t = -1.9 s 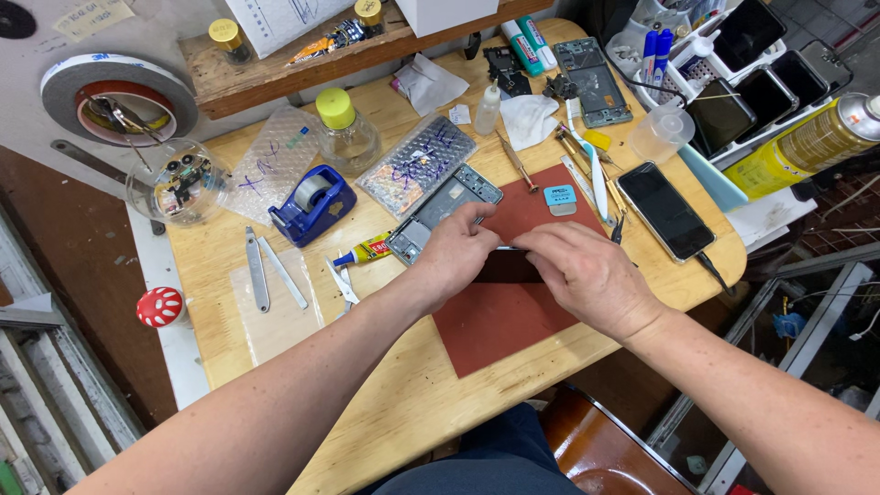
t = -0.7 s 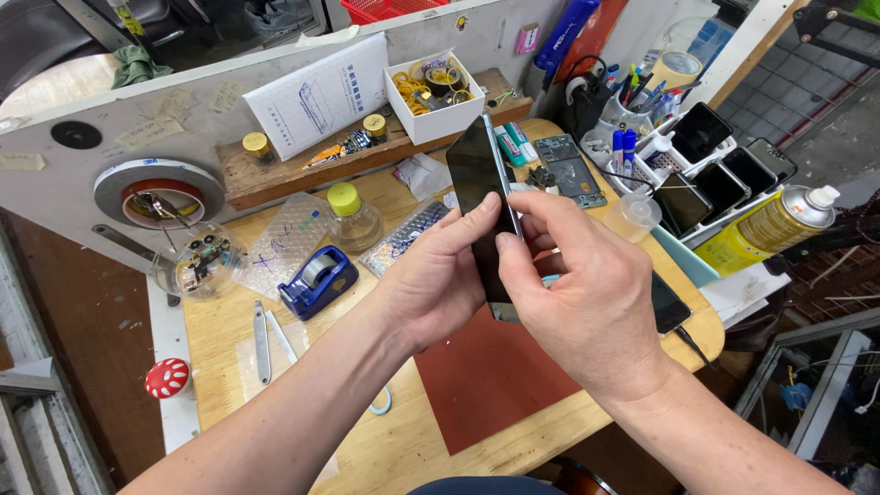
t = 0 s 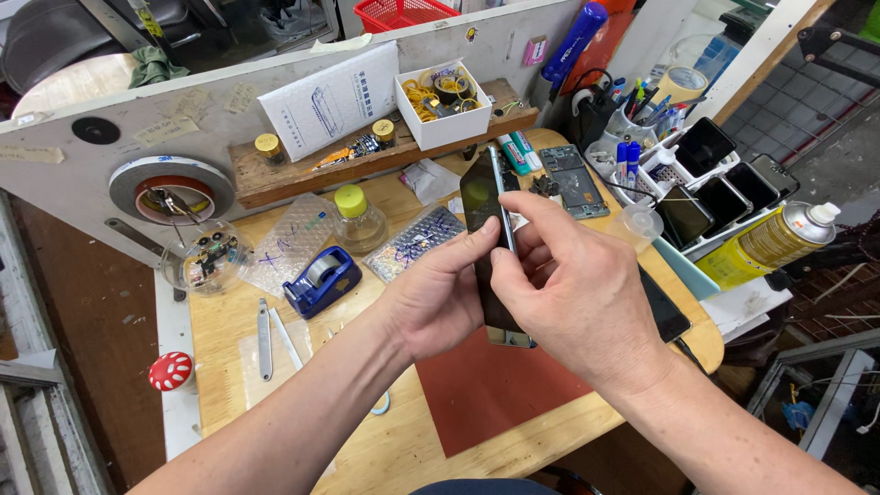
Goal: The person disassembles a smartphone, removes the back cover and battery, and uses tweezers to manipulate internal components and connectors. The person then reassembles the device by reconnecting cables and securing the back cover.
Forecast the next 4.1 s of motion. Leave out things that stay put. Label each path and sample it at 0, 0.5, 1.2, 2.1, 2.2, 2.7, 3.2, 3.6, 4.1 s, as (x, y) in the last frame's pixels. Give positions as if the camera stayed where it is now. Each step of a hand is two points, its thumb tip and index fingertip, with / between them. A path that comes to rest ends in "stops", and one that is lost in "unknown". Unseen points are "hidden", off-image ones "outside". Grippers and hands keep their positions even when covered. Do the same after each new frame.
opened smartphone with exposed battery: (492, 241) (483, 235) (491, 304) (496, 351) stops
strip of yellow tape: hidden hidden (486, 252) (511, 310) (508, 309) (508, 307) (506, 306) (507, 306) (510, 298)
left hand: (488, 218)/(532, 233) (463, 177)/(512, 207) (479, 282)/(493, 287) (497, 345)/(484, 333) (493, 343)/(481, 326) (486, 324)/(481, 315) (485, 314)/(480, 314) (487, 312)/(484, 314) (493, 288)/(488, 293)
right hand: (497, 253)/(506, 199) (526, 242)/(531, 209) (537, 281)/(520, 282) (515, 335)/(526, 316) (510, 329)/(517, 314) (521, 338)/(537, 311) (518, 338)/(529, 299) stops

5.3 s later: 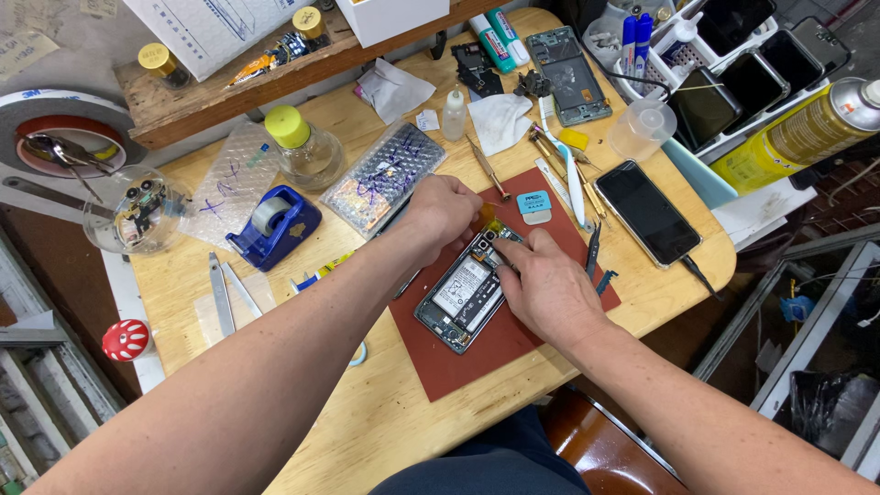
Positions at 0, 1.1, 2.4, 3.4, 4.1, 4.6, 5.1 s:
opened smartphone with exposed battery: (472, 289) (458, 296) (467, 295) (421, 175) (397, 167) stops
strip of yellow tape: (488, 216) (310, 233) (316, 228) stops
left hand: (478, 203)/(476, 208) (297, 260)/(297, 259) (424, 311)/(422, 297) (415, 202)/(428, 193) (400, 204)/(402, 181) (408, 205)/(406, 184) (411, 208)/(409, 183)
right hand: (500, 270)/(498, 241) (426, 273)/(423, 258) (473, 339)/(487, 348) (480, 231)/(470, 214) (462, 218)/(454, 205) stops

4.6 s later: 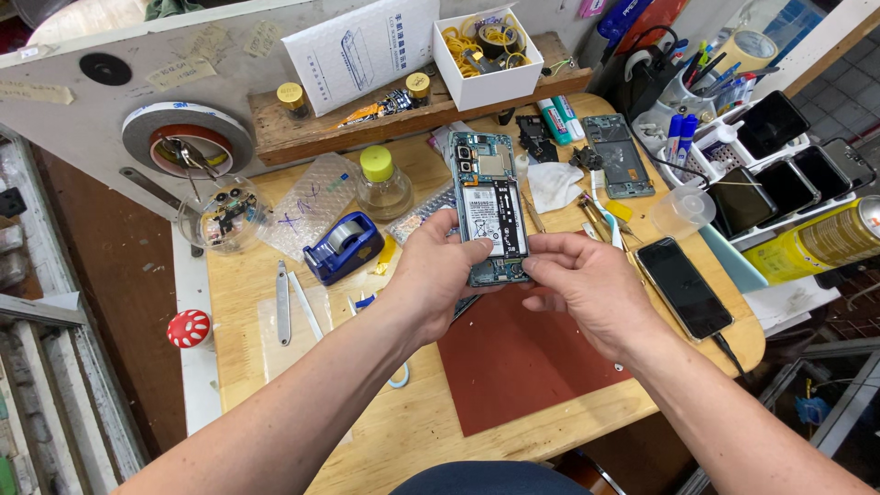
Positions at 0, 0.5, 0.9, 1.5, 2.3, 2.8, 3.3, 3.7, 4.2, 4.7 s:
opened smartphone with exposed battery: (490, 209) (492, 212) (497, 219) (500, 215) (566, 279) (542, 242) (511, 239) (518, 283) (519, 351) (524, 335)
left hand: (490, 241)/(487, 223) (494, 244)/(491, 223) (495, 246)/(499, 226) (497, 244)/(502, 223) (562, 302)/(562, 284) (531, 271)/(537, 251) (496, 271)/(505, 246) (503, 301)/(511, 283) (530, 334)/(536, 301) (536, 318)/(541, 281)
right hand: (533, 260)/(524, 246) (534, 262)/(523, 249) (539, 264)/(529, 253) (547, 261)/(534, 251) (599, 328)/(588, 317) (577, 293)/(566, 279) (541, 293)/(529, 278) (553, 270)/(538, 254) (573, 303)/(568, 289) (582, 287)/(569, 272)

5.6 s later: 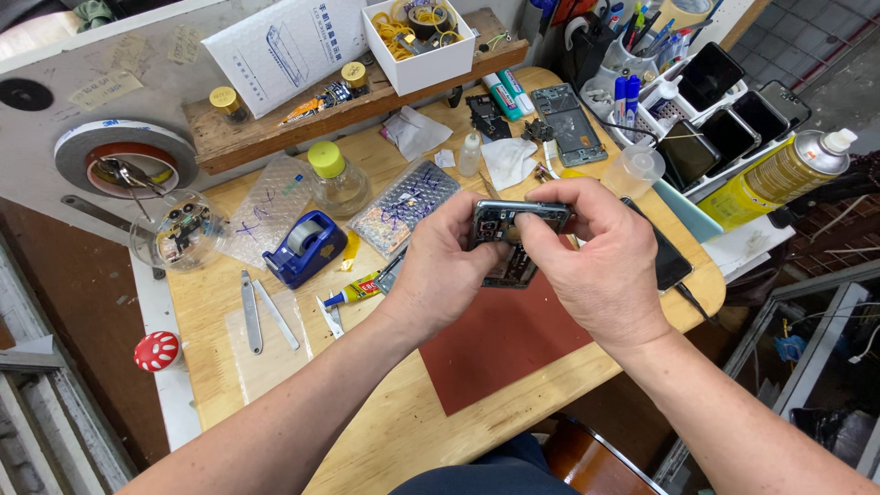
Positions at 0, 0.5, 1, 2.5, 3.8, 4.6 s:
opened smartphone with exposed battery: (512, 245) (510, 278) (499, 290) (498, 286) (487, 287) (485, 260)
left hand: (506, 249)/(503, 227) (505, 276)/(514, 238) (501, 283)/(513, 238) (507, 259)/(508, 240) (499, 261)/(500, 243) (489, 249)/(482, 235)
right hand: (525, 221)/(532, 199) (524, 242)/(527, 233) (527, 238)/(523, 236) (513, 232)/(516, 231) (509, 231)/(507, 231) (499, 239)/(502, 218)

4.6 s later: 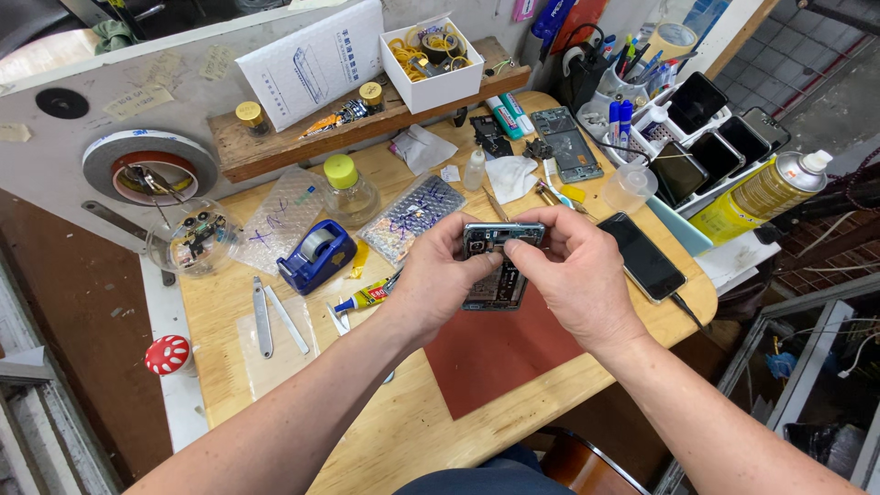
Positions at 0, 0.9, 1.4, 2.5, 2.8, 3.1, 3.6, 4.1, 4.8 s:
opened smartphone with exposed battery: (498, 267) (489, 234) (488, 199) (486, 214) (509, 238) (510, 273) (514, 277) (514, 282) (507, 279)
small SIM card tray: (492, 71) (492, 71) (481, 64) (550, 33) (587, 136) (592, 207) (565, 218) (562, 224) (557, 221)
left hand: (501, 257)/(493, 244) (486, 204)/(486, 191) (482, 170)/(477, 155) (480, 186)/(478, 172) (509, 210)/(509, 196) (514, 248)/(516, 231) (511, 271)/(512, 258) (519, 264)/(523, 249) (516, 261)/(520, 244)
right hand: (512, 246)/(514, 227) (531, 133)/(531, 136) (486, 69)/(482, 49) (545, 43)/(546, 37) (577, 147)/(571, 144) (588, 212)/(580, 200) (569, 229)/(578, 209) (569, 226)/(569, 215) (558, 226)/(557, 213)

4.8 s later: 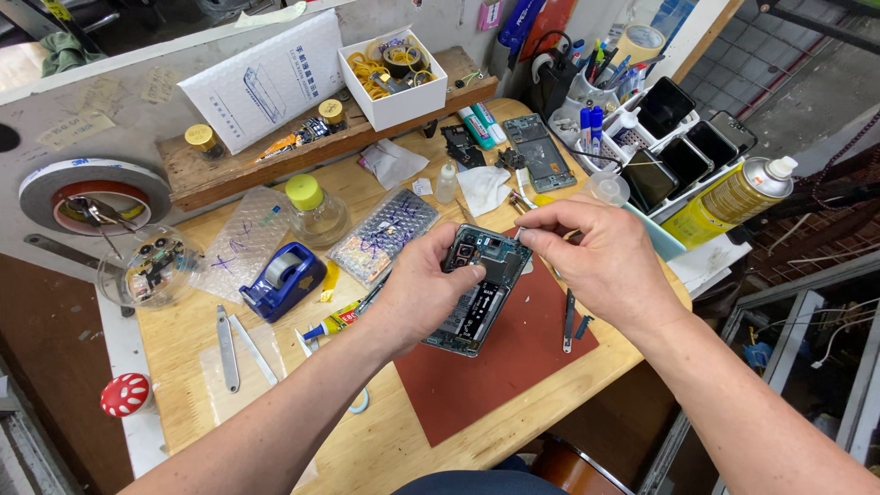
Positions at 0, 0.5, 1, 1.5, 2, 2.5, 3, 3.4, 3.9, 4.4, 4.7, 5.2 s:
opened smartphone with exposed battery: (477, 290) (471, 289) (472, 292) (476, 284) (492, 286) (493, 285) (488, 277) (487, 297) (479, 287) (490, 264) (492, 278) (492, 283)
small SIM card tray: (520, 232) (527, 224) (522, 233) (521, 234) (516, 254) (513, 252) (520, 223) (517, 207) (517, 209) hidden hidden hidden
left hand: (485, 272)/(490, 254) (478, 272)/(482, 255) (481, 272)/(486, 252) (480, 268)/(481, 251) (489, 284)/(484, 263) (505, 248)/(506, 249) (519, 247)/(504, 239) (518, 238)/(505, 225) (511, 226)/(501, 213) (515, 249)/(500, 242) (518, 274)/(502, 265) (515, 280)/(501, 272)
right hand: (523, 235)/(522, 221) (534, 233)/(545, 209) (529, 239)/(530, 222) (526, 238)/(524, 226) (533, 262)/(527, 250) (527, 255)/(528, 242) (524, 221)/(522, 215) (524, 207)/(517, 200) (524, 216)/(510, 202) (535, 231)/(520, 231) (527, 253)/(523, 260) (521, 258)/(523, 266)

